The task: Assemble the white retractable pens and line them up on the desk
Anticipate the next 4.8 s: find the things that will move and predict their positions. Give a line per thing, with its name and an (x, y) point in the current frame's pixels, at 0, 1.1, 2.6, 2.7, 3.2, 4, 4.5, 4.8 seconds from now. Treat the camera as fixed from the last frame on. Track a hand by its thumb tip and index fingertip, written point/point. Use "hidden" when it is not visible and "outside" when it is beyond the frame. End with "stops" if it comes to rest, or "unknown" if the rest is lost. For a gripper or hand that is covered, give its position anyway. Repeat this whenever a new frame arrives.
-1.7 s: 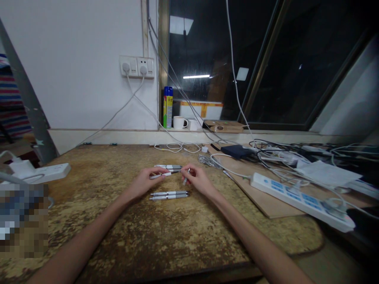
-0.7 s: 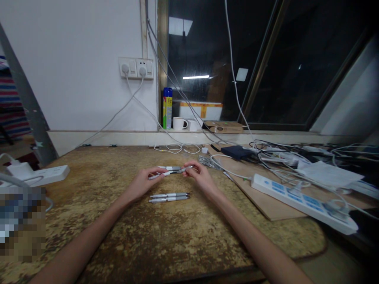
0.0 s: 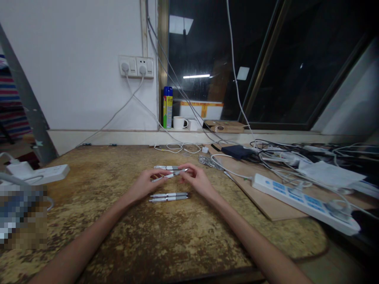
white retractable pen: (168, 176) (168, 177) (165, 171) (165, 172) (173, 169) (190, 164) stops
left hand: (169, 178)/(173, 175) (169, 180)/(173, 176) (168, 171)/(166, 167) (168, 169)/(169, 168) (168, 168)/(173, 164) (159, 173)/(163, 171) (159, 175)/(164, 173) (160, 176)/(164, 177)
right hand: (179, 173)/(178, 170) (180, 174)/(176, 172) (176, 177)/(174, 177) (176, 178)/(174, 179) (179, 153)/(175, 157) (204, 147)/(201, 150) stops

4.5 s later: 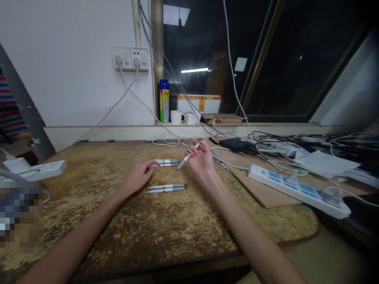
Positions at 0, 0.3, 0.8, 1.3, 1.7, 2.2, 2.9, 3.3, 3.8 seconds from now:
left hand: (156, 168)/(160, 167) (157, 169)/(161, 170) (151, 171)/(160, 173) (152, 171)/(161, 172) (153, 171)/(161, 173) (153, 171)/(161, 172) (155, 171)/(162, 174) (157, 171)/(163, 173) (161, 165)/(164, 159)
right hand: (199, 141)/(196, 143) (201, 140)/(196, 143) (199, 141)/(195, 142) (199, 143)/(196, 143) (199, 143)/(197, 143) (201, 143)/(198, 142) (201, 141)/(197, 142) (199, 142)/(196, 142) (182, 148)/(182, 146)

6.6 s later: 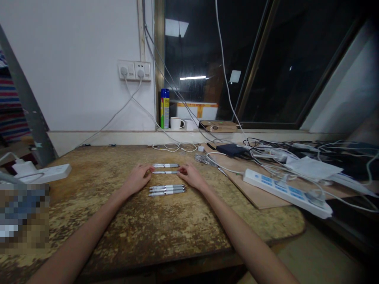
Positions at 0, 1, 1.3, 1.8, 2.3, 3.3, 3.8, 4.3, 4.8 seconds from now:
left hand: (152, 173)/(155, 171) (166, 173)/(166, 176) (163, 172)/(164, 174) (165, 173)/(168, 174) (165, 172)/(166, 176) (166, 172)/(166, 177) (164, 168)/(165, 175) (165, 169)/(170, 168) (165, 170)/(169, 168)
right hand: (179, 173)/(179, 172) (177, 174)/(175, 175) (173, 174)/(173, 175) (174, 169)/(174, 176) (173, 171)/(171, 172) (173, 169)/(171, 170) (176, 167)/(173, 165) (180, 161)/(178, 162) (178, 163)/(177, 169)

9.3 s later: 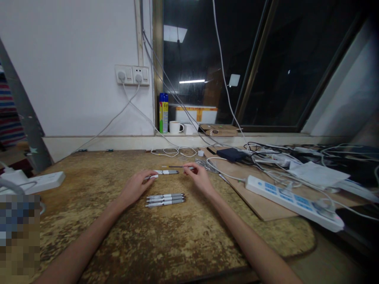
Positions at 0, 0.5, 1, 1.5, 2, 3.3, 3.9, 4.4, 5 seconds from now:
gray pen grip section: (191, 169) (188, 174) (191, 169) (189, 175) (188, 178) (185, 169) (183, 169) stops
thin pen ink refill: (176, 166) (176, 167) (176, 165) (176, 167) (174, 171) (167, 172) (168, 172) hidden hidden
right hand: (185, 167)/(182, 167) (187, 163)/(184, 173) (185, 166)/(183, 167) (186, 165)/(184, 172) (184, 166)/(183, 178) (184, 170)/(180, 167) (182, 170)/(179, 168) (182, 170)/(178, 168) (179, 172)/(176, 170)

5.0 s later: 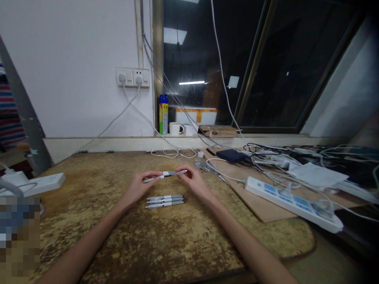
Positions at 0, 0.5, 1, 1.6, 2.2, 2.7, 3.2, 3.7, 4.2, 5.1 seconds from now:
white retractable pen: (158, 177) (162, 180) (163, 179) (164, 180) (163, 181) (161, 180) (162, 181) (179, 167) (183, 170) (184, 169)
left hand: (160, 178)/(162, 176) (163, 180)/(166, 179) (163, 180)/(166, 178) (164, 180)/(166, 179) (165, 182)/(166, 180) (165, 180)/(161, 173) (167, 179)/(169, 180) (151, 176)/(156, 175) (152, 179)/(157, 180) (150, 181)/(156, 182)
right hand: (179, 174)/(176, 172) (172, 181)/(169, 179) (172, 178)/(170, 175) (174, 175)/(170, 176) (174, 176)/(170, 176) (172, 175)/(169, 178) (170, 170)/(165, 173) (188, 149)/(183, 155) (194, 154)/(191, 159) (197, 154)/(194, 157)

